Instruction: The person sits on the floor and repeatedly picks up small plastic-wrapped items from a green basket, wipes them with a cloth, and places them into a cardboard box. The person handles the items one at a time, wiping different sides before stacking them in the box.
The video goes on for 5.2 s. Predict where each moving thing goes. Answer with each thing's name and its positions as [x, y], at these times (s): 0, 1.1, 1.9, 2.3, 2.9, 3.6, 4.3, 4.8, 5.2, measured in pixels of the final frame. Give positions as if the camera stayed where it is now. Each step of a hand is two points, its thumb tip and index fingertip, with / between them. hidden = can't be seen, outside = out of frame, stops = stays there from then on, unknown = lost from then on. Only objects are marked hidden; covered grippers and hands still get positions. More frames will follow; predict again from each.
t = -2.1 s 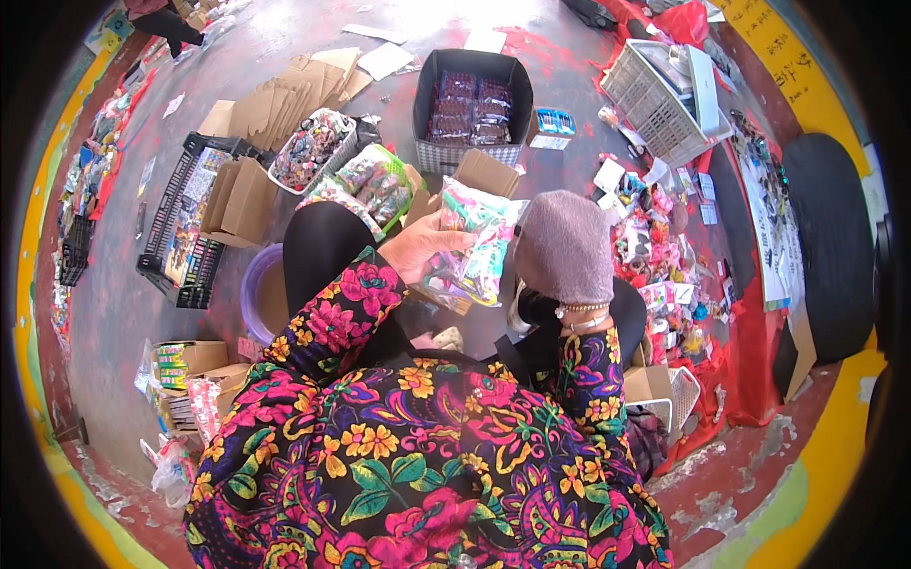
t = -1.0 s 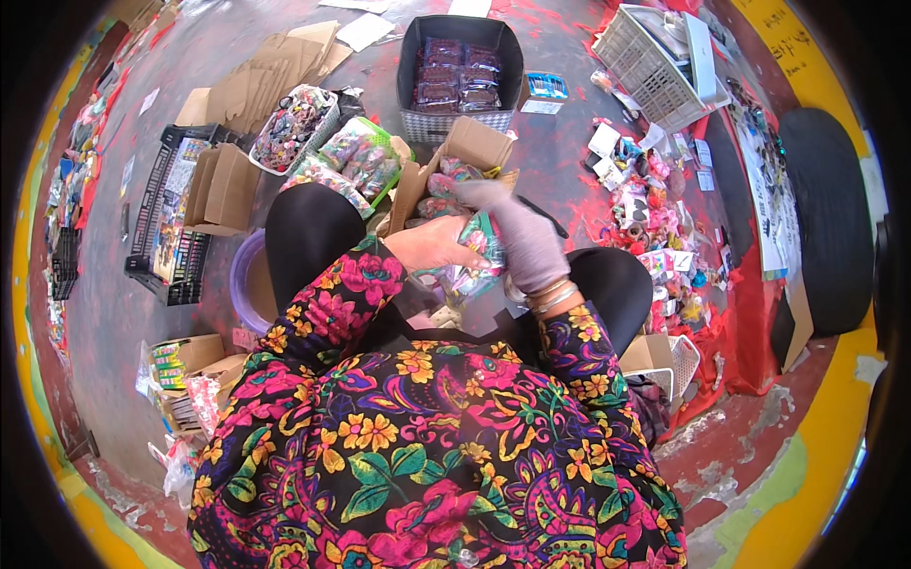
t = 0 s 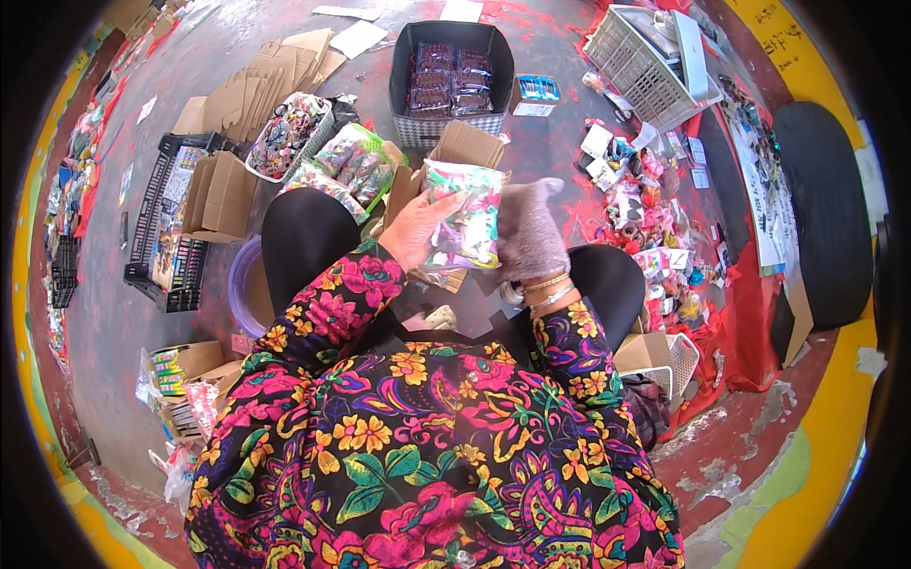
mauve wiping cloth: [531, 230] [522, 229] [548, 219] [558, 225] [546, 224] [534, 228] stops
clear bag of pink and teal items: [463, 215] [466, 212] [476, 203] [493, 230] [471, 210] [466, 207] [465, 208] [488, 226] [485, 204]
left hand: [459, 197]/[471, 191] [438, 174]/[473, 177] [453, 202]/[465, 184] [449, 188]/[482, 195] [456, 202]/[466, 181] [457, 199]/[464, 181] [452, 196]/[459, 178] [484, 231]/[494, 206] [464, 201]/[472, 190]
right hand: [537, 189]/[505, 180] [503, 202]/[506, 166] [497, 221]/[516, 193] [527, 199]/[537, 177] [570, 180]/[516, 181] [480, 211]/[502, 183] [520, 181]/[520, 170] [544, 177]/[513, 188] [533, 168]/[490, 166]

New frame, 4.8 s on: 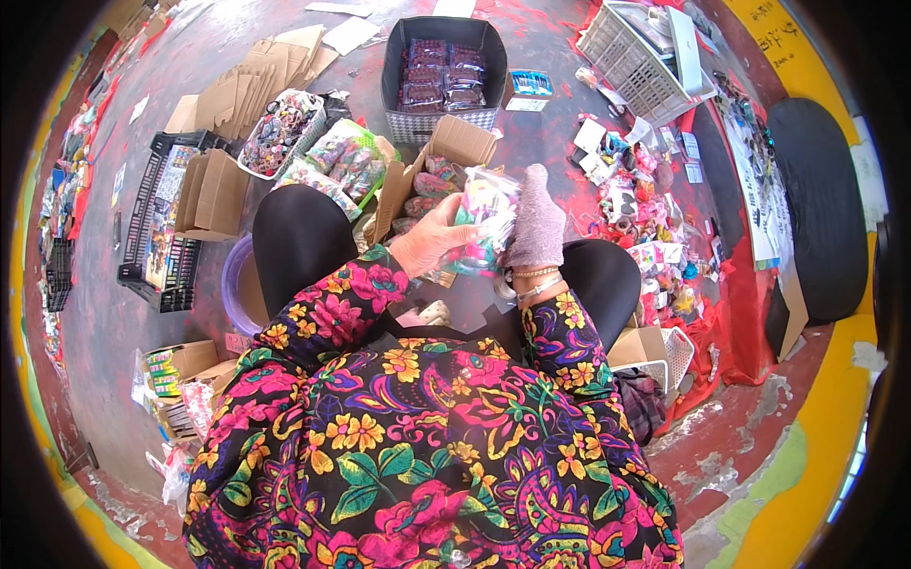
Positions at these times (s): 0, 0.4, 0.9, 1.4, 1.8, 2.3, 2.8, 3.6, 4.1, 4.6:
mauve wiping cloth: [537, 222] [531, 217] [526, 219] [507, 216] [533, 215] [501, 206] [531, 237] [499, 264] [483, 262] [488, 270]
clear bag of pink and teal items: [483, 220] [479, 198] [468, 192] [465, 189] [445, 176] [463, 211] [283, 108] [374, 183] stops
left hand: [478, 225]/[488, 200] [458, 195]/[466, 183] [446, 185]/[456, 170] [454, 186]/[457, 167] [406, 162]/[452, 154] [457, 209]/[475, 190] [291, 147]/[272, 82] [389, 206]/[376, 176] [383, 226]/[375, 185] [376, 212]/[376, 173]
right hand: [539, 171]/[508, 182] [528, 161]/[484, 159] [500, 177]/[482, 168] [492, 213]/[485, 188] [517, 183]/[524, 158] [488, 171]/[478, 151] [533, 211]/[518, 198] [472, 272]/[460, 215] [449, 265]/[465, 201] [444, 277]/[474, 223]

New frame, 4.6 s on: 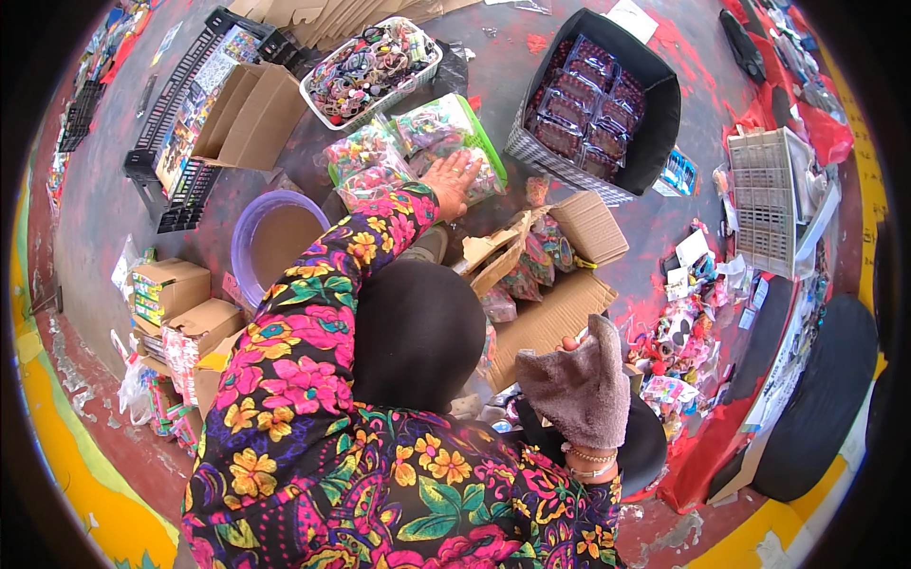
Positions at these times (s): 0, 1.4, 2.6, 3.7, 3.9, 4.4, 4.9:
mauve wiping cloth: [579, 385] [605, 360] [634, 333] [579, 331] [579, 319] [612, 323] [590, 307]
clear bag of pink and teal items: [471, 174] [479, 195] stops
clear zip bag of green and multicolored items: hidden [471, 280] [574, 311] [536, 349] [538, 349] [565, 328] [553, 309]
left hand: [461, 204]/[478, 161] [459, 288]/[478, 277] [583, 299]/[600, 275] [555, 358]/[602, 330] [569, 366]/[604, 318] [586, 331]/[597, 307] [590, 279]/[603, 269]
right hand: [539, 369]/[585, 329] [560, 349]/[628, 315] [631, 317]/[629, 324] [559, 311]/[565, 296] [566, 304]/[575, 288] [603, 294]/[605, 276] [563, 301]/[573, 278]

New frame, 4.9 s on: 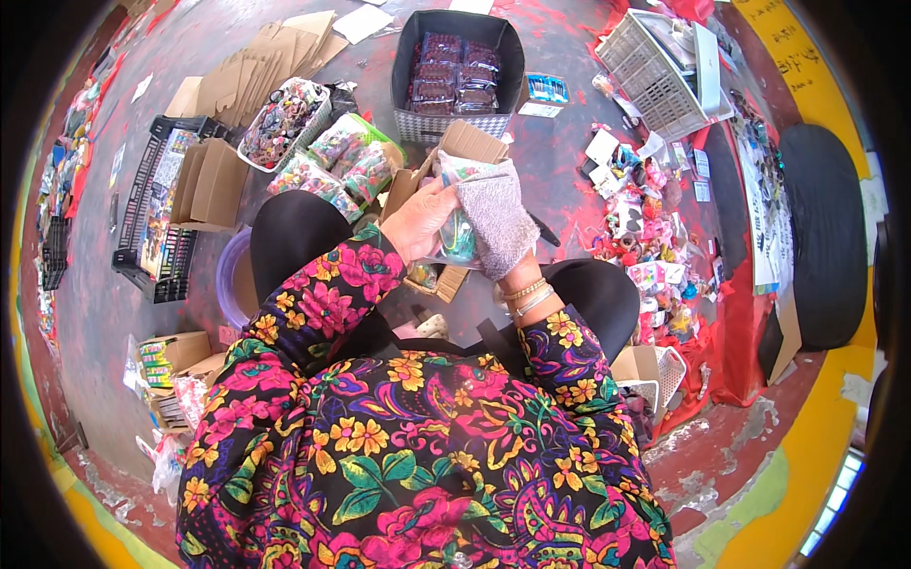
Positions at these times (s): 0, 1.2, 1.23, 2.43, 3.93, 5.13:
mauve wiping cloth: [494, 213] [560, 212] [566, 210] [554, 213] [577, 206] [566, 210]
clear zip bag of green and multicolored items: [455, 228] [504, 176] [507, 181] [483, 235] [480, 214] [484, 187]
left hand: [469, 180]/[486, 175] [428, 136]/[469, 144] [430, 137]/[472, 148] [479, 245]/[489, 209] [476, 224]/[477, 200] [468, 202]/[480, 175]
right hand: [467, 221]/[458, 192] [555, 170]/[546, 161] [554, 168]/[547, 160] [529, 199]/[525, 184] [566, 170]/[547, 180] [584, 176]/[561, 166]

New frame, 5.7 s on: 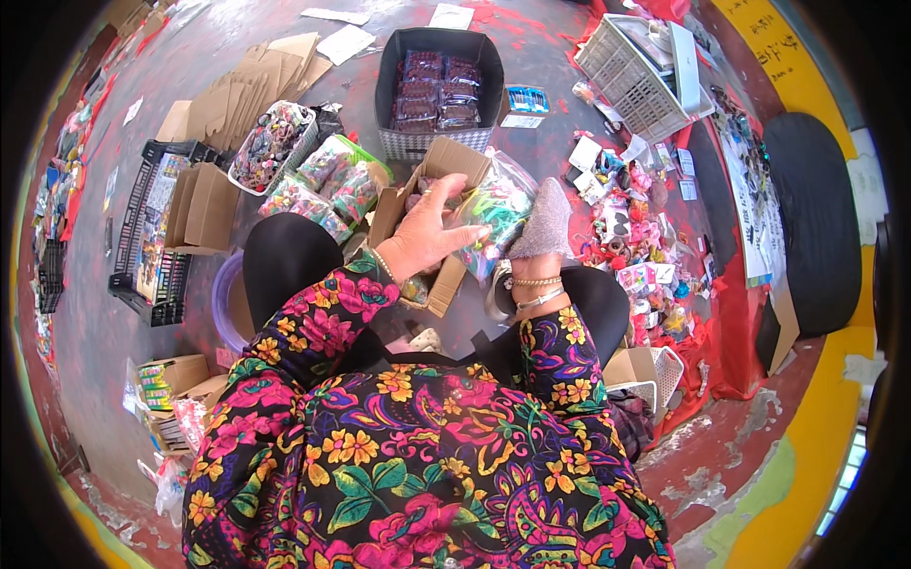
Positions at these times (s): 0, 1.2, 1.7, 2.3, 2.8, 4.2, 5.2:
mauve wiping cloth: [545, 222] [435, 243] [523, 212] [512, 201] [529, 196] [498, 277] [498, 231]
clear zip bag of green and multicolored items: [491, 213] [472, 168] [460, 214] [465, 218] [445, 192] [394, 171] [403, 183]
left hand: [481, 235]/[467, 184] [453, 198]/[479, 184] [443, 188]/[470, 191] [463, 231]/[469, 208] [424, 203]/[434, 178] [379, 184]/[387, 174] [377, 201]/[398, 176]
right hand: [547, 187]/[537, 186] [461, 213]/[480, 174] [531, 184]/[496, 170] [516, 172]/[499, 163] [557, 178]/[534, 163] [520, 235]/[486, 204] [516, 180]/[488, 189]

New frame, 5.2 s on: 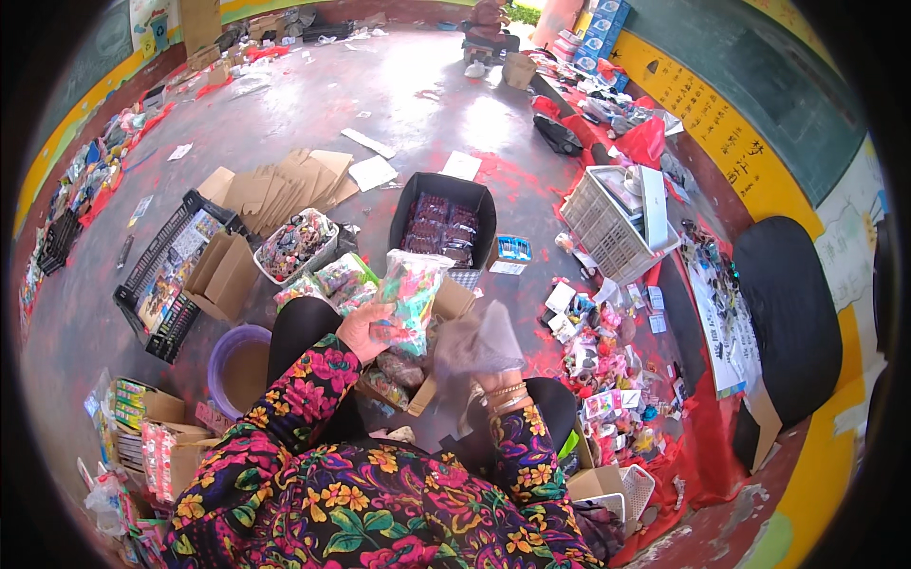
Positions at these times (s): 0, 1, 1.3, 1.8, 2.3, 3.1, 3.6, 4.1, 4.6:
mauve wiping cloth: [477, 349] [446, 411] [450, 415] [458, 339] [511, 341] [517, 325] [510, 377] stops
clear zip bag of green and multicolored items: [408, 300] [463, 320] [472, 320] [519, 414] [441, 309] [477, 329] [466, 349] [453, 349] [459, 354]
left hand: [388, 309]/[405, 295] [445, 335]/[464, 305] [451, 339]/[470, 305] [500, 426]/[520, 399] [420, 327]/[429, 289] [535, 438]/[573, 373] [354, 498]/[410, 484] [311, 481]/[368, 456] [315, 452]/[347, 458]
right hand: [495, 309]/[473, 314] [489, 322]/[471, 307] [479, 323]/[470, 307] [479, 336]/[478, 305] [480, 344]/[481, 334] [466, 330]/[478, 301] [499, 306]/[466, 298] [484, 298]/[445, 297] [492, 303]/[459, 300]

